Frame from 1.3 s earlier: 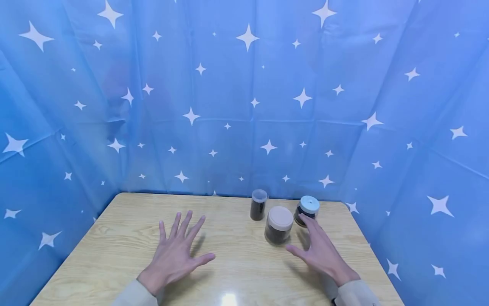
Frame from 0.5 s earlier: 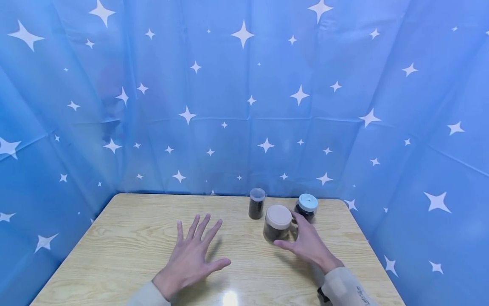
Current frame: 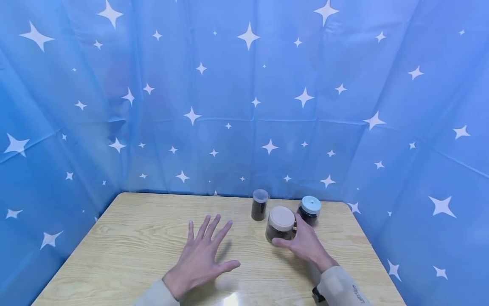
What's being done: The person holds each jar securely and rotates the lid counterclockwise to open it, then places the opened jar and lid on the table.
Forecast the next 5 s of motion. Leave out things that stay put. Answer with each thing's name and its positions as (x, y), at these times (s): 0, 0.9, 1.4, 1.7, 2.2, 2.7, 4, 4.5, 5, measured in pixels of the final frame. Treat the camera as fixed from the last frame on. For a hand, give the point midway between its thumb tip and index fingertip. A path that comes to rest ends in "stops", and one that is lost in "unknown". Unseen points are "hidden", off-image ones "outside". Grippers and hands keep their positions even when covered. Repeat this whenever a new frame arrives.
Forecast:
wide clear jar of dark tea: (279, 232) (279, 232) (278, 232) (277, 233) (275, 234) (272, 240) (261, 255) (261, 260) (260, 262)
pale pink round lid: (282, 218) (282, 218) (281, 219) (279, 219) (277, 219) (273, 225) (261, 241) (260, 247) (258, 249)
left hand: (240, 241) (248, 243) (253, 243) (256, 243) (263, 241) (267, 239) (276, 243) (276, 255) (275, 257)
right hand: (287, 225) (285, 225) (284, 225) (283, 225) (279, 225) (274, 232) (262, 248) (261, 255) (260, 255)

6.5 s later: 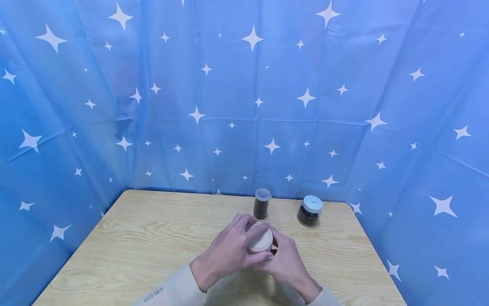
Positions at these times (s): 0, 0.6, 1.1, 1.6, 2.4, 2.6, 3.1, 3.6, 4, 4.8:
wide clear jar of dark tea: (261, 252) (260, 254) (259, 258) (260, 265) (260, 266) (259, 267) (258, 264) (257, 260) stops
pale pink round lid: (259, 238) (257, 240) (256, 244) (259, 251) (258, 252) (257, 253) (256, 251) (254, 247) (255, 244) (255, 243)
left hand: (277, 242) (275, 244) (273, 248) (269, 254) (272, 262) (272, 261) (272, 258) (272, 250) stops
right hand: (258, 247) (258, 248) (258, 252) (259, 256) (257, 259) (256, 259) (257, 253) (257, 251) stops

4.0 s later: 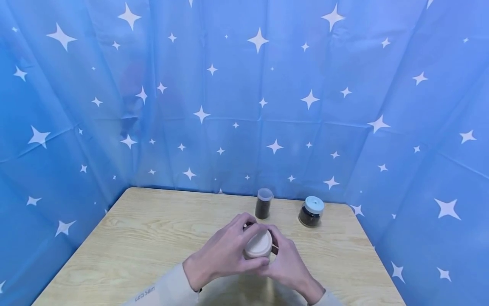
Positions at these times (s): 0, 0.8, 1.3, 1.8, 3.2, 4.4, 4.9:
left hand: (274, 247) (275, 246) (275, 255) (275, 258) (278, 244) (280, 241) (277, 251)

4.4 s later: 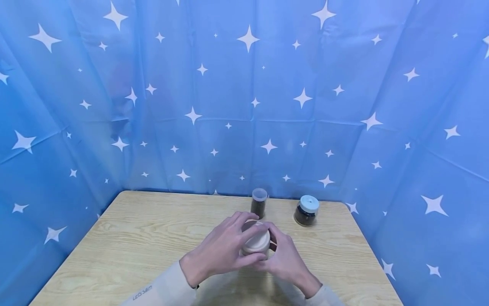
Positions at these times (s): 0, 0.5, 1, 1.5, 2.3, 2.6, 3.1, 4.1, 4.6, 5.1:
left hand: (274, 242) (271, 253) (269, 254) (268, 254) (270, 244) (269, 243) (270, 243) (266, 248) (267, 253) (267, 253)

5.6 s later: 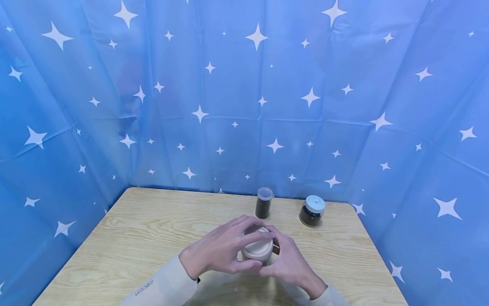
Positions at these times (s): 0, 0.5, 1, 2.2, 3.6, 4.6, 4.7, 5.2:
wide clear jar of dark tea: (260, 258) (260, 255) (261, 252) (264, 249) (264, 244) (268, 246) stops
pale pink round lid: (258, 245) (259, 240) (259, 238) (255, 232) (219, 216) (191, 218) (188, 217) (180, 219)
left hand: (274, 251) (276, 243) (277, 239) (272, 232) (233, 214) (203, 214) (201, 214) (194, 217)
right hand: (260, 249) (259, 247) (259, 246) (261, 246) (265, 245) (270, 246) stops

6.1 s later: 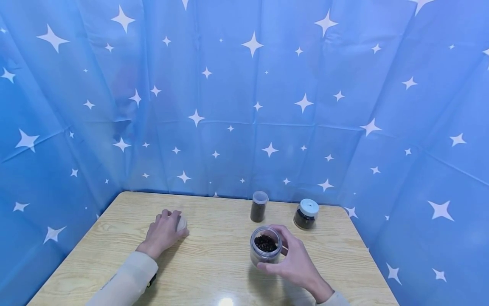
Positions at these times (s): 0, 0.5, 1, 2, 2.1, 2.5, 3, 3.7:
wide clear jar of dark tea: (266, 247) (267, 245) (268, 244) (272, 240) (273, 239) (274, 237) (275, 236) (278, 233)
left hand: (190, 222) (192, 220) (198, 221) (214, 224) (215, 225) (220, 227) (224, 230) (233, 234)
right hand: (268, 247) (269, 245) (270, 244) (274, 239) (275, 238) (277, 237) (277, 234) (280, 231)

